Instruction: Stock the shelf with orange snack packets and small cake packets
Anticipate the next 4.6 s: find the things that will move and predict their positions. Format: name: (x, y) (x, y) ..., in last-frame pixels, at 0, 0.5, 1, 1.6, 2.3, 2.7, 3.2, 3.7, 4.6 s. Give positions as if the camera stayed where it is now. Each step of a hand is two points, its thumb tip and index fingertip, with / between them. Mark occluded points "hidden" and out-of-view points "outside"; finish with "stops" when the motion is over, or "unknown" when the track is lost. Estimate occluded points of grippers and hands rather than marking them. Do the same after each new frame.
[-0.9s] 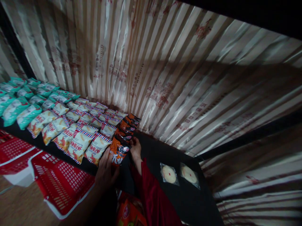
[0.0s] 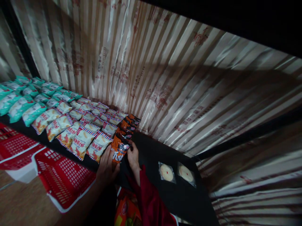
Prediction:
orange and black snack bag: (119, 149) (119, 149) (119, 149) (118, 150) (114, 154) (114, 153) stops
left hand: (118, 162)/(113, 150) (118, 162)/(113, 150) (118, 161)/(113, 149) (115, 162)/(112, 150) (92, 154)/(84, 143) (93, 148)/(83, 138) (96, 147)/(87, 137) (96, 147)/(87, 137) (98, 149)/(94, 138)
right hand: (127, 145)/(127, 141) (126, 145)/(126, 141) (127, 144)/(127, 141) (118, 158)/(120, 154) (119, 157)/(121, 153) (116, 161)/(124, 153) (115, 161)/(123, 154) stops

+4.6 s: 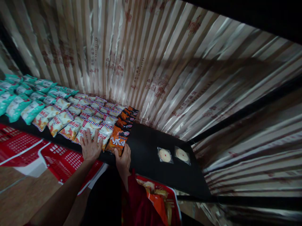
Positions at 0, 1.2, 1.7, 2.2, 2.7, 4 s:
left hand: (102, 140)/(97, 130) (120, 149)/(120, 140) (118, 148)/(119, 139) stops
right hand: (117, 149)/(123, 143) (123, 152)/(123, 150) (122, 151)/(122, 148) (129, 144)/(129, 139) (125, 138)/(126, 132) (134, 129)/(132, 125)

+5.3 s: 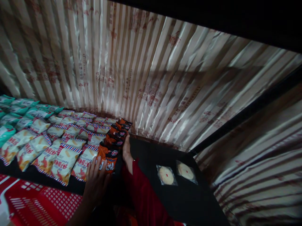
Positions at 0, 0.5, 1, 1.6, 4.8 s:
left hand: (106, 173)/(106, 162) (107, 173)/(106, 163) (108, 175)/(105, 164) outside outside

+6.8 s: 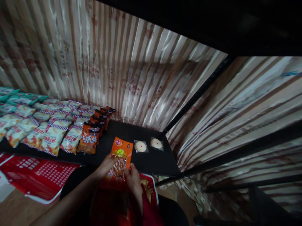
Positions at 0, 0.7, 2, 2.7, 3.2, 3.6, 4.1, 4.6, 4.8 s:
flat orange snack stick packet: (120, 161) (120, 137) (120, 125) (119, 124) stops
right hand: (126, 167)/(126, 170) (125, 143)/(125, 141) (124, 131)/(123, 131) (124, 129)/(123, 129) (124, 128)/(124, 128) (124, 128)/(124, 127) (122, 130)/(122, 128) stops

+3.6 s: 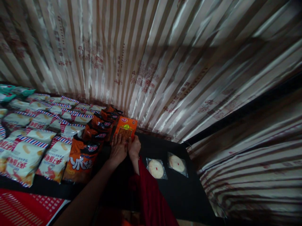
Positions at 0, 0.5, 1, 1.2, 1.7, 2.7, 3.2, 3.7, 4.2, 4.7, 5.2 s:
left hand: (125, 144)/(124, 138) (126, 144)/(124, 138) (126, 143)/(124, 137) (126, 143)/(124, 137) (126, 143)/(124, 137) (125, 144)/(125, 137) (125, 144)/(125, 138) (124, 144)/(126, 138) (124, 147)/(126, 139) (124, 148)/(127, 142) (128, 168)/(132, 158)
right hand: (131, 139)/(131, 137) (128, 142)/(129, 138) (129, 142)/(129, 138) (129, 141)/(128, 138) (129, 141)/(129, 137) (129, 141)/(129, 136) (129, 141)/(129, 136) (129, 141)/(129, 136) (129, 142)/(127, 138) (130, 145)/(127, 141) (134, 166)/(131, 158)

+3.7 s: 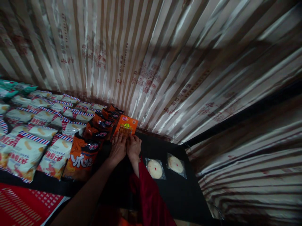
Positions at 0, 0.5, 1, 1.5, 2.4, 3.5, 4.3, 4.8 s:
left hand: (124, 144)/(126, 137) (124, 146)/(126, 138) (124, 147)/(127, 141) (127, 167)/(132, 158) outside outside/(111, 223) outside/(111, 217) outside
right hand: (129, 140)/(129, 135) (129, 142)/(127, 138) (130, 144)/(127, 141) (134, 165)/(130, 157) outside/(129, 218) outside outside outside

